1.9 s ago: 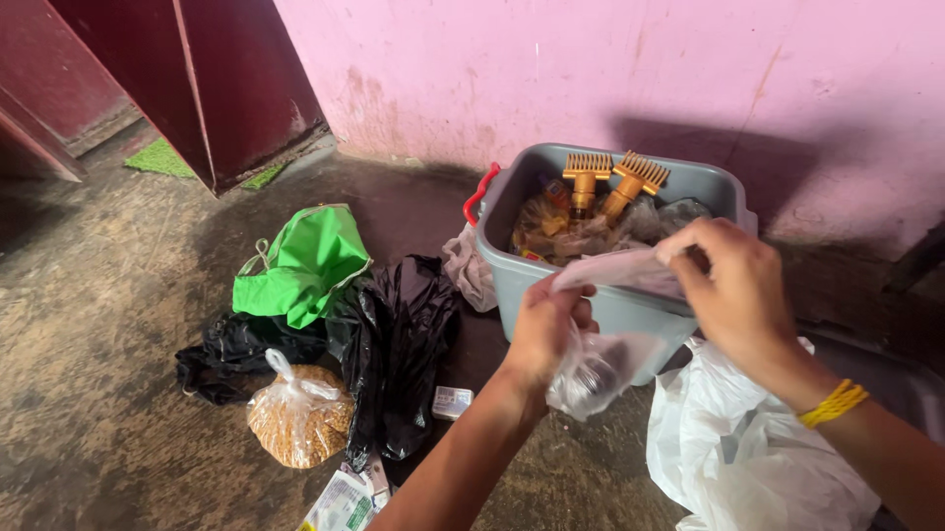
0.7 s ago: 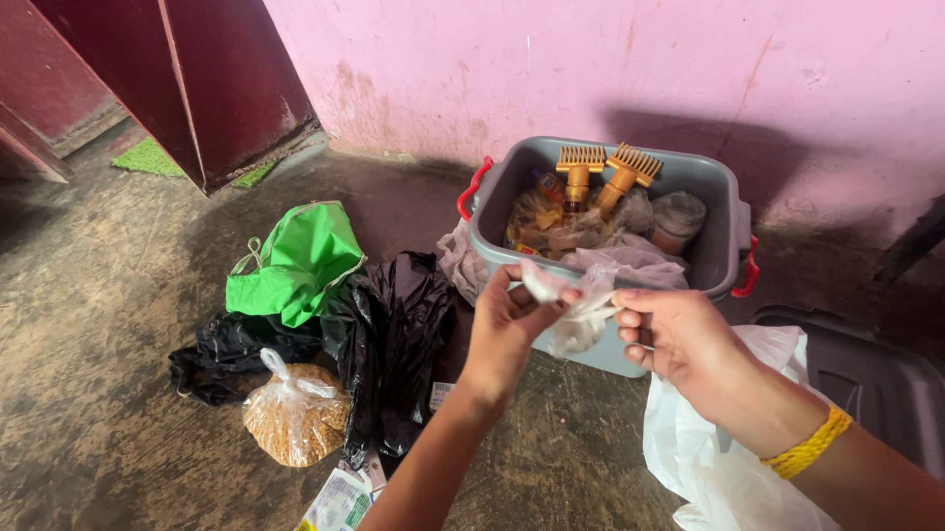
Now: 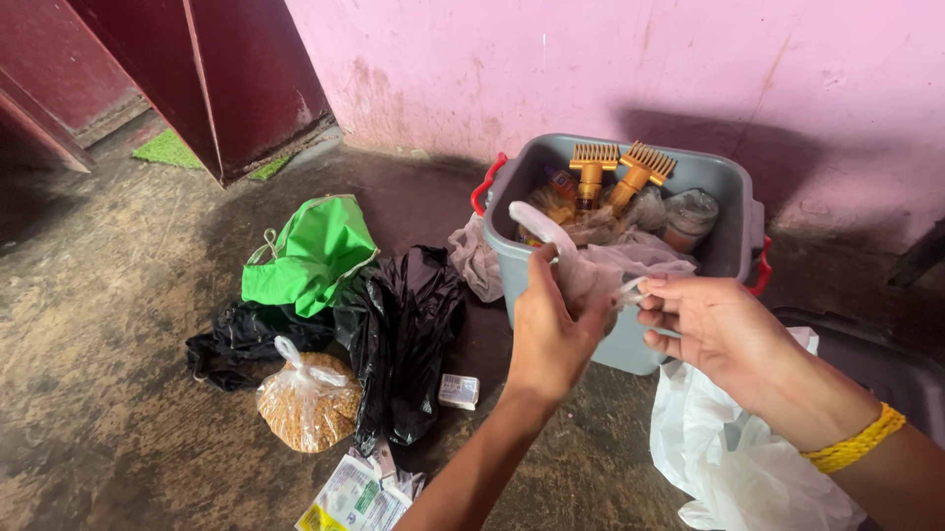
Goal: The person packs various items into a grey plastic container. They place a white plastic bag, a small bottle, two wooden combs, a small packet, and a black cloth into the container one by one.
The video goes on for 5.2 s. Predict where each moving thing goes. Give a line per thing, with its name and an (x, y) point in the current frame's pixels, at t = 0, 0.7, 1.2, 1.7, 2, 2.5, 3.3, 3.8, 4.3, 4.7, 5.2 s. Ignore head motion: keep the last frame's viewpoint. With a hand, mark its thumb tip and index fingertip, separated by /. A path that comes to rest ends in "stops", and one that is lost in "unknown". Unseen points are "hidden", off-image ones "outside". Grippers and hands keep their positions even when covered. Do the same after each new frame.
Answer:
small translucent white plastic bag: (588, 280) (609, 295) (624, 298) (608, 285) (604, 273) (562, 293) (576, 319) (555, 318) (572, 314) (596, 261) (602, 233)
left hand: (609, 298)/(561, 249) (612, 292)/(575, 252) (585, 300)/(577, 227) (598, 286)/(574, 212) (606, 290)/(560, 196) (567, 298)/(556, 252) (559, 307)/(537, 275) (555, 289)/(545, 268) (557, 293)/(545, 274) (603, 313)/(599, 296) (655, 345)/(648, 336)
right hand: (659, 286)/(646, 289) (645, 265)/(630, 268) (656, 270)/(637, 269) (640, 267)/(628, 270) (623, 270)/(616, 271) (581, 300)/(593, 242) (596, 308)/(594, 257) (573, 341)/(575, 286) (583, 327)/(576, 279) (595, 308)/(584, 269) (615, 213)/(600, 181)

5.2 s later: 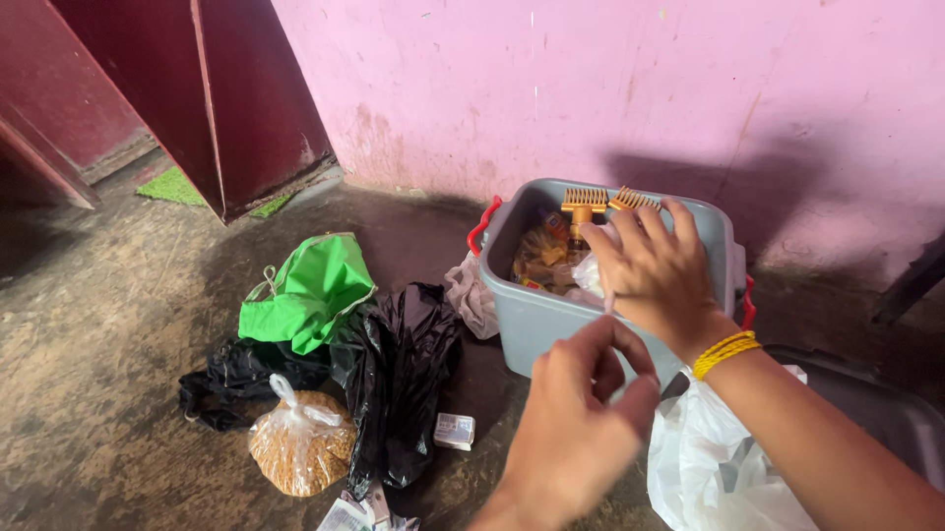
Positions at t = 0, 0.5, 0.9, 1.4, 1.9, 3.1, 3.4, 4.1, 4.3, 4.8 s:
small translucent white plastic bag: (592, 273) (623, 294) (608, 273) (590, 218) (544, 246) stops
yellow, green and white Odonil packet: (347, 516) (347, 516) (347, 516) (347, 516) (347, 516) (347, 516) (347, 516) (347, 516) (347, 516) outside
left hand: (644, 384)/(638, 375) (590, 320)/(581, 314) (541, 255)/(539, 245) (519, 250)/(513, 218) (514, 252)/(521, 233) (374, 472)/(361, 450) (404, 512)/(350, 475) (400, 520)/(337, 488) (407, 518)/(343, 485) outside/(349, 487)
right hand: (605, 254)/(590, 223) (635, 293)/(641, 271) (599, 297)/(593, 248) (593, 237)/(599, 192) (565, 244)/(563, 208) (476, 424)/(464, 393) (475, 454)/(472, 421) (482, 468)/(483, 445) (483, 477)/(485, 447) (476, 482)/(470, 441)

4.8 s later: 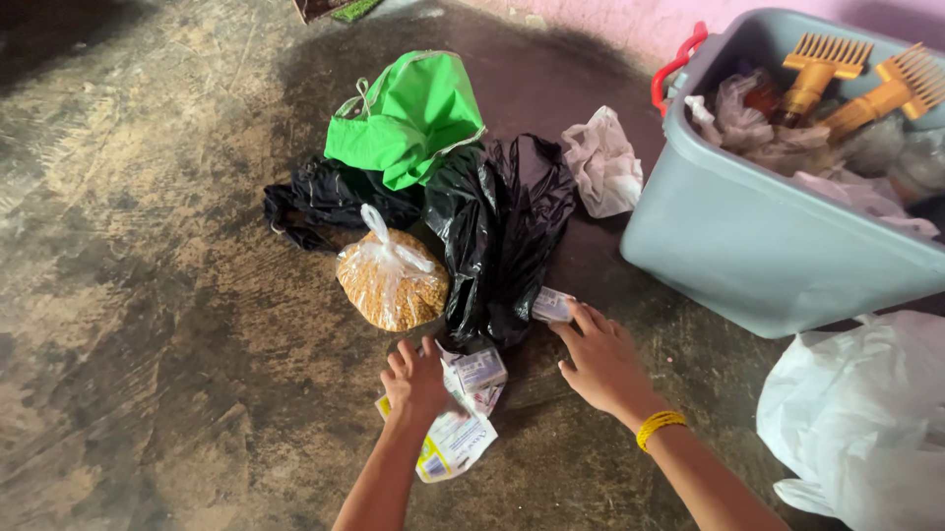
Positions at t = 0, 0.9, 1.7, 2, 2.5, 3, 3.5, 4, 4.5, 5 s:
pink and silver foil packet: (478, 386) (491, 372) (525, 411) (536, 397) (553, 384) (602, 323) (929, 130) (915, 75) (813, 105) (805, 121)
yellow, green and white Odonil packet: (452, 438) (474, 432) (468, 364) (455, 374) stops
left hand: (468, 419)/(421, 340) (470, 394)/(467, 370) (494, 415)/(489, 381) (543, 418)/(506, 376) (556, 394)/(539, 377) (595, 330)/(583, 320) (780, 213)/(746, 170) (830, 104)/(817, 102) (781, 161)/(759, 104) (791, 120)/(756, 147)
right hand: (560, 365)/(558, 324) (522, 393)/(511, 348) (579, 378)/(577, 357) (590, 383)/(585, 358) (596, 378)/(593, 364) (631, 324)/(651, 314) outside outside (843, 94)/(839, 95) (845, 87)/(843, 109)

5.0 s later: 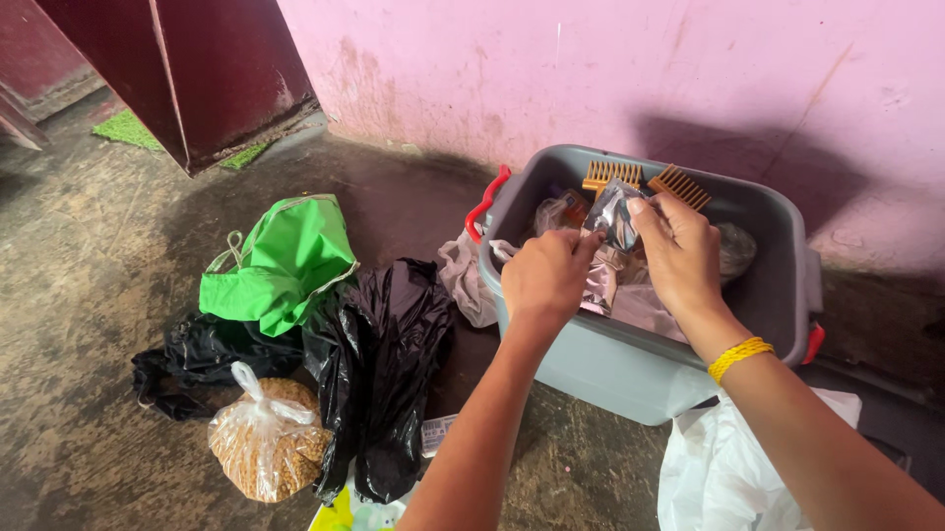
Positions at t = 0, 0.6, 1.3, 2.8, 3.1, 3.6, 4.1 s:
pink and silver foil packet: (610, 236) (609, 251) (632, 318) (635, 258) (589, 224) (600, 256) (578, 279)
left hand: (598, 236)/(584, 258) (599, 227)/(589, 251) (601, 275)/(638, 276) (678, 332)/(643, 270) (745, 333)/(675, 205) (516, 230)/(547, 255) (564, 256)/(595, 233)
right hand: (633, 205)/(642, 220) (648, 207)/(656, 195) (660, 193)/(643, 181) (664, 233)/(581, 236) (668, 269)/(597, 229) (637, 284)/(613, 252) (627, 289)/(648, 202)

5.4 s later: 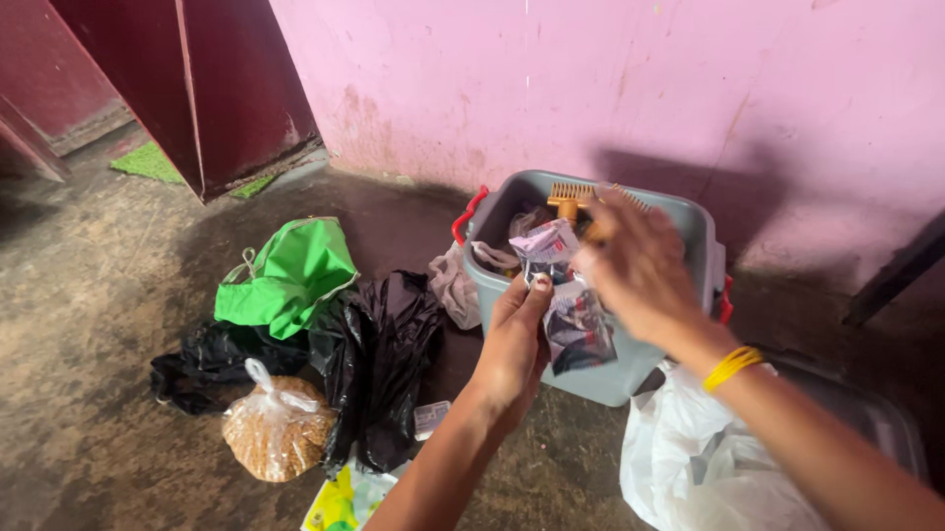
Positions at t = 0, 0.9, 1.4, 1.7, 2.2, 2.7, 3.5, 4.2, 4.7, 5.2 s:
pink and silver foil packet: (564, 295) (603, 274) (607, 255) (621, 245) (573, 216) (553, 218) stops
left hand: (544, 278)/(575, 267) (580, 270)/(590, 255) (558, 272)/(553, 247) (537, 284)/(524, 303) (534, 281)/(544, 230) (539, 280)/(545, 226) (509, 278)/(482, 239) (386, 426)/(388, 385) (396, 384)/(385, 353) (282, 355)/(272, 347)
right hand: (574, 252)/(586, 206) (636, 273)/(597, 268) (622, 252)/(614, 254) (635, 247)/(631, 243) (582, 226)/(583, 212) (581, 243)/(567, 216) (556, 286)/(564, 257) (493, 352)/(483, 339) (444, 425)/(435, 415) (437, 345)/(422, 325)

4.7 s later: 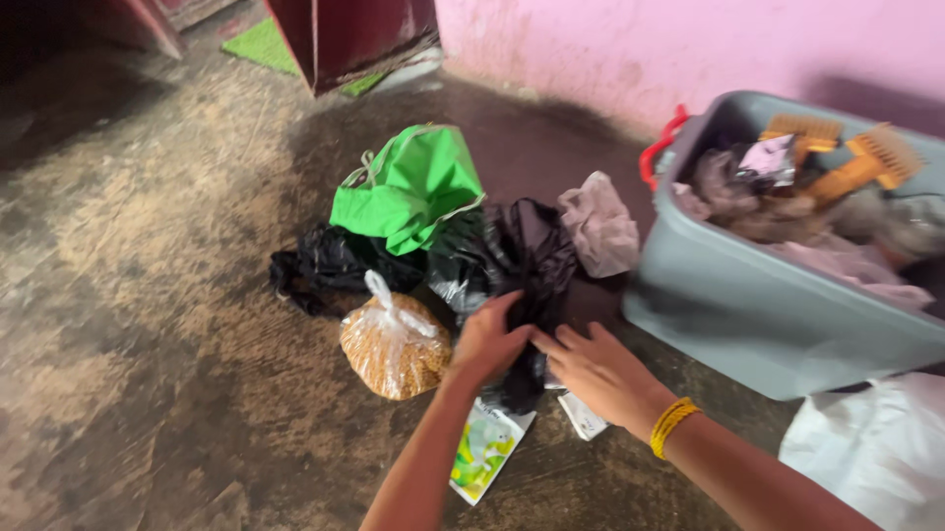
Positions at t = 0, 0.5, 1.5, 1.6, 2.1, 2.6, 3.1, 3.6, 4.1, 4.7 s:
black cloth: (332, 265) (332, 265) (328, 255) (326, 252) (480, 272) (802, 186) (824, 228) (793, 261) (799, 285) (734, 315)
left hand: (530, 328)/(516, 290) (405, 276)/(394, 266) (394, 263)/(394, 260) (363, 247)/(369, 242) (601, 152)/(605, 134) (728, 153)/(739, 176) (827, 210)/(811, 178) (692, 301)/(664, 240) (492, 384)/(472, 373) (554, 359)/(561, 343)
right hand: (581, 381)/(569, 368) (588, 292)/(572, 267) (574, 283)/(555, 261) (572, 277)/(555, 257) (558, 249)/(560, 202) (910, 62)/(827, 92) (878, 301)/(825, 191) (821, 234)/(820, 214) (836, 227)/(798, 234) (786, 269)/(735, 274)

